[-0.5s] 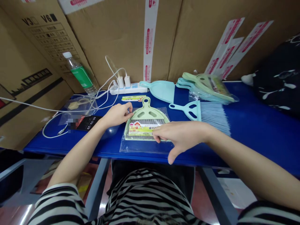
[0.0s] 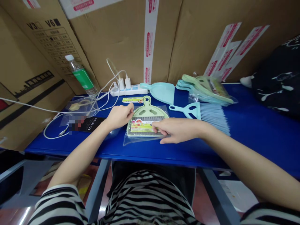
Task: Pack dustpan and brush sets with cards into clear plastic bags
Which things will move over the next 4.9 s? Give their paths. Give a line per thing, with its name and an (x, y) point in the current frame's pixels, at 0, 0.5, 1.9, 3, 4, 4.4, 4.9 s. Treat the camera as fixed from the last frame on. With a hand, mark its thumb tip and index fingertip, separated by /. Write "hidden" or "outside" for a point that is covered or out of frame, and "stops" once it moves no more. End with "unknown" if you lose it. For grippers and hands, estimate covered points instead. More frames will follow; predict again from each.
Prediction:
left hand: (131, 113)/(131, 113) (138, 123)/(136, 125) (142, 143)/(138, 138) (137, 131)/(135, 135) (133, 124)/(147, 128) (133, 125)/(147, 128) (129, 121)/(141, 126)
right hand: (162, 143)/(159, 136) (162, 139)/(159, 139) (157, 139)/(160, 135) (162, 134)/(160, 137) (169, 123)/(162, 124) (160, 128)/(149, 132) (168, 129)/(164, 132)

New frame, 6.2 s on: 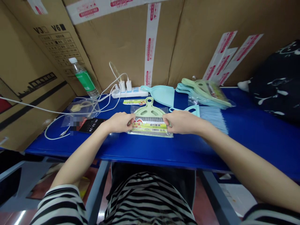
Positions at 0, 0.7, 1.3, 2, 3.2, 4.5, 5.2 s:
left hand: (128, 125)/(130, 126) (142, 131)/(149, 130) (139, 127)/(149, 129) (130, 127)/(140, 129) (124, 125)/(135, 130) (131, 122)/(129, 129) (132, 125)/(128, 129)
right hand: (170, 128)/(168, 128) (162, 127)/(151, 129) (164, 126)/(152, 131) (172, 126)/(160, 133) (177, 125)/(164, 131) (171, 122)/(167, 132) (170, 123)/(167, 131)

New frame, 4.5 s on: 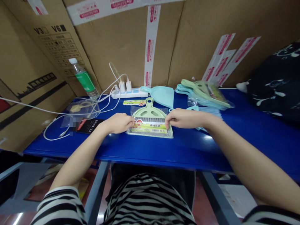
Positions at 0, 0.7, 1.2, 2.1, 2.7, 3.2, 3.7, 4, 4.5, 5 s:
left hand: (131, 122)/(128, 129) (132, 125)/(127, 129) (132, 125)/(128, 130) (132, 126)/(129, 130) (133, 127)/(140, 130) (136, 128)/(135, 130) (135, 128)/(136, 130) (136, 127)/(135, 129) (135, 125)/(133, 126) (133, 121)/(131, 121)
right hand: (171, 123)/(167, 132) (170, 124)/(167, 132) (170, 124)/(167, 132) (160, 126)/(146, 128) (159, 126)/(146, 128) (159, 125)/(152, 128) (160, 124)/(155, 129) (162, 119)/(158, 120) (163, 115)/(167, 111) (167, 112)/(158, 105)

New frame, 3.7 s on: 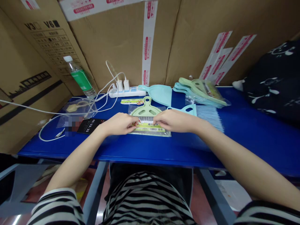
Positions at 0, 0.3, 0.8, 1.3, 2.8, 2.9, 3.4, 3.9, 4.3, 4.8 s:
green dustpan and brush set in clear bag: (148, 119) (148, 119) (149, 119) (148, 118) (150, 117) (150, 117) (151, 117) (152, 117) (153, 116) (150, 112)
left hand: (133, 127)/(134, 129) (134, 127)/(133, 128) (133, 124)/(131, 125) (131, 120)/(129, 120) (137, 123)/(136, 124) (137, 123)/(136, 125) (136, 123)/(136, 124) (138, 124)/(138, 125) (139, 124)/(139, 124) (141, 122)/(140, 123)
right hand: (158, 123)/(153, 128) (160, 117)/(156, 119) (161, 114)/(165, 109) (165, 111)/(156, 103) (157, 112)/(153, 111) (153, 115)/(153, 117) (149, 133)/(151, 127) (149, 135)/(153, 130) (150, 138)/(154, 138) (153, 131)/(154, 134)

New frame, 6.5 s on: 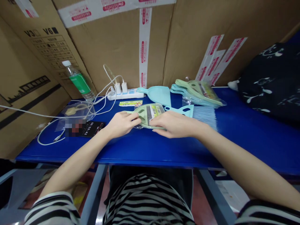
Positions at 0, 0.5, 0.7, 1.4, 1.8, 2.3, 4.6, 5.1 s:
green dustpan and brush set in clear bag: (148, 116) (148, 104) (147, 108) (187, 74) (194, 82) (195, 83) hidden hidden
left hand: (136, 121)/(136, 123) (134, 113)/(136, 109) (133, 113)/(136, 110) (134, 115)/(137, 111) (134, 116)/(137, 113) (133, 117)/(136, 115) (132, 119)/(132, 120) (133, 120)/(132, 121)
right hand: (156, 130)/(161, 131) (159, 118)/(164, 124) (160, 121)/(166, 125) (189, 92)/(192, 96) (201, 95)/(206, 95) (199, 93)/(207, 93) unknown

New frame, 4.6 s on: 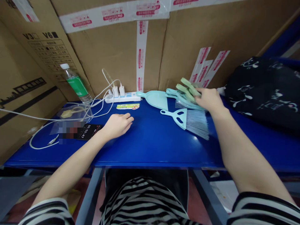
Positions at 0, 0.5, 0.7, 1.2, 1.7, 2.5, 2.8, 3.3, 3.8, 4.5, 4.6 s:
light blue dustpan: (156, 99) (156, 99) (156, 99) (156, 99) (156, 99) (159, 98) (158, 97) (149, 105) (150, 119) (155, 128) (155, 129)
light blue hand brush: (186, 119) (186, 119) (186, 119) (186, 119) (186, 119) (186, 119) (187, 123) (187, 126) (177, 125) (158, 135) (158, 135)
left hand: (129, 122)/(129, 123) (130, 123)/(129, 124) (130, 123)/(129, 124) (130, 125)/(129, 125) (133, 126)/(134, 126) (149, 112)/(155, 109) (152, 110)/(155, 108) (144, 113)/(146, 115) (142, 130)/(146, 131) (156, 146)/(162, 148) (155, 145)/(160, 146)

